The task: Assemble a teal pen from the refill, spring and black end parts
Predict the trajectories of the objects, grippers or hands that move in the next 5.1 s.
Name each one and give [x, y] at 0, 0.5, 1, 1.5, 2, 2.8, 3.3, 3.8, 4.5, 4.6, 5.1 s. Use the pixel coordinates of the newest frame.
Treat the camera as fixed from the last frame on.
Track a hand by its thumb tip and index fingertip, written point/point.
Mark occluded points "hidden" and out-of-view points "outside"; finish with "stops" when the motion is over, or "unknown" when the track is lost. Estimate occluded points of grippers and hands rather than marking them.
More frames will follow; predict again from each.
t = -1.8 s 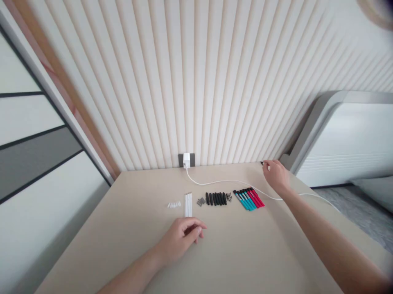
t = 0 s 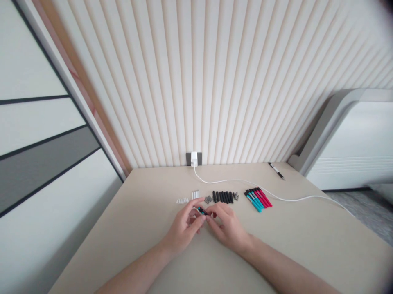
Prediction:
teal pen barrel: [202, 212] [197, 211] [203, 206] [209, 202] [215, 202] [217, 210] [214, 216] [214, 220] [209, 220] [209, 218] [206, 225]
small white plastic clicker piece: [177, 201] hidden hidden hidden hidden [192, 203] [204, 213] hidden hidden hidden hidden
left hand: [204, 217]/[205, 202] [196, 208]/[196, 208] [200, 209]/[201, 206] [176, 202]/[179, 202] [172, 201]/[174, 203] [189, 207]/[192, 206] [199, 217]/[204, 217] [202, 221]/[207, 220] [202, 227]/[208, 216] [202, 226]/[206, 214] [203, 225]/[208, 211]
right hand: [208, 218]/[205, 216] [213, 205]/[206, 200] [214, 210]/[208, 204] [217, 205]/[212, 202] [217, 204]/[214, 200] [213, 213]/[206, 203] [210, 220]/[204, 212] [209, 224]/[202, 217] [210, 226]/[204, 223] [211, 225]/[204, 219] [209, 231]/[204, 225]

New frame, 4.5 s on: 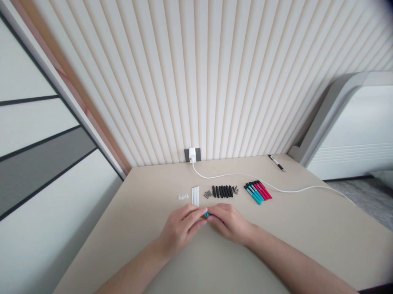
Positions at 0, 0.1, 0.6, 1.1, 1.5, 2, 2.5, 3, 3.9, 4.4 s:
teal pen barrel: [208, 215] [208, 213] [205, 219] [192, 208] [192, 208] [192, 208] [192, 208] [192, 208] [196, 205] [194, 204]
white pen refill: [198, 197] [198, 197] [198, 197] [198, 197] [198, 197] [201, 199] [203, 200] [206, 215] [208, 225] [209, 201]
left hand: [201, 221]/[207, 211] [202, 220]/[205, 209] [202, 219]/[206, 206] [195, 208]/[196, 200] [195, 208]/[196, 201] [195, 208]/[197, 201] [195, 208]/[197, 201] [195, 209]/[197, 201] [192, 209]/[203, 201] [195, 209]/[201, 199]
right hand: [209, 220]/[203, 217] [210, 220]/[203, 214] [209, 225]/[203, 220] [210, 210]/[203, 204] [211, 211]/[199, 205] [209, 213]/[200, 210] [208, 215]/[201, 214] [208, 221]/[202, 221] [211, 217]/[212, 218] [218, 199]/[216, 203]

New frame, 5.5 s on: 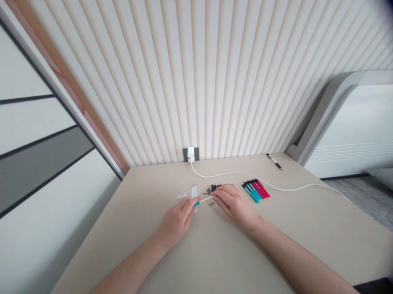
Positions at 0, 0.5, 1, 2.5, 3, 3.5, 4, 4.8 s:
teal pen barrel: [195, 206] [195, 206] [195, 206] [186, 204] [186, 204] [186, 204] [187, 205] [192, 206]
right hand: [215, 200]/[211, 197] [213, 204]/[211, 205] [213, 204]/[214, 211] [214, 199]/[211, 201] [214, 200]/[211, 202] [214, 200]/[211, 202] [213, 203]/[208, 198] [220, 193]/[212, 190]

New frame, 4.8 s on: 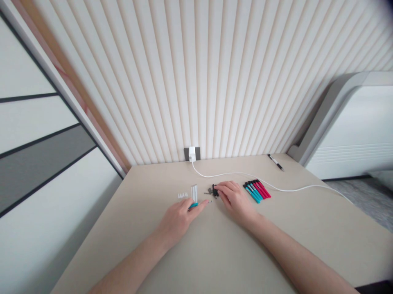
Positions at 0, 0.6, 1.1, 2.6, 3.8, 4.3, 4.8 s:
teal pen barrel: [193, 206] [193, 206] [193, 206] [191, 205] [200, 211] stops
black pen grip section: [217, 190] [218, 191] [219, 192] [218, 199] [211, 208] stops
left hand: [191, 210]/[207, 201] [188, 211]/[206, 201] [188, 211]/[206, 201] [187, 210]/[205, 199] [197, 215]/[206, 207] [200, 216]/[207, 208] [199, 214]/[204, 210]
right hand: [221, 193]/[213, 190] [220, 195]/[217, 190] [221, 189]/[217, 188] [214, 202]/[210, 200] [211, 213]/[202, 205] [211, 210]/[205, 202] [210, 209]/[205, 197]

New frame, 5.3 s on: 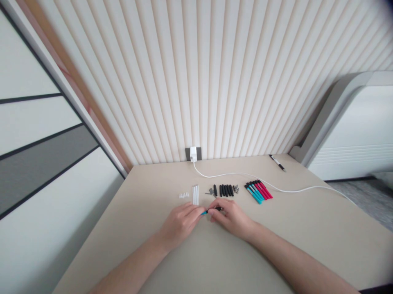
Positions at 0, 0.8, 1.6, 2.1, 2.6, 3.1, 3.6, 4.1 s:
teal pen barrel: [202, 214] [198, 204] [198, 206] [196, 197] stops
black pen grip section: [212, 210] [212, 201] [211, 203] [214, 195] stops
left hand: [201, 216]/[207, 213] [195, 207]/[199, 203] [196, 209]/[199, 205] [191, 200]/[191, 200] [190, 200]/[190, 197] [191, 200]/[193, 196] [192, 201]/[194, 200] [191, 201]/[193, 200]
right hand: [210, 211]/[209, 213] [216, 203]/[212, 201] [215, 201]/[217, 212] [219, 194]/[217, 200] [217, 200]/[213, 197] [218, 197]/[215, 204] [218, 196]/[220, 208] [216, 200]/[213, 198]

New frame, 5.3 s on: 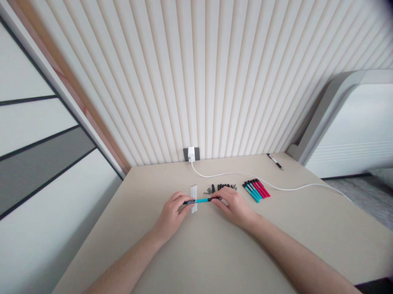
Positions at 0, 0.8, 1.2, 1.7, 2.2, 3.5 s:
black pen grip section: [213, 199] [209, 194] [209, 194] [209, 193] [208, 192] [210, 195]
metal pen tip cone: hidden hidden [233, 189] [226, 182] [219, 190] [216, 194]
right hand: [214, 201]/[211, 200] [234, 187]/[233, 188] [234, 188]/[235, 189] [227, 182]/[227, 182] [220, 191]/[218, 188] [217, 195]/[217, 199]

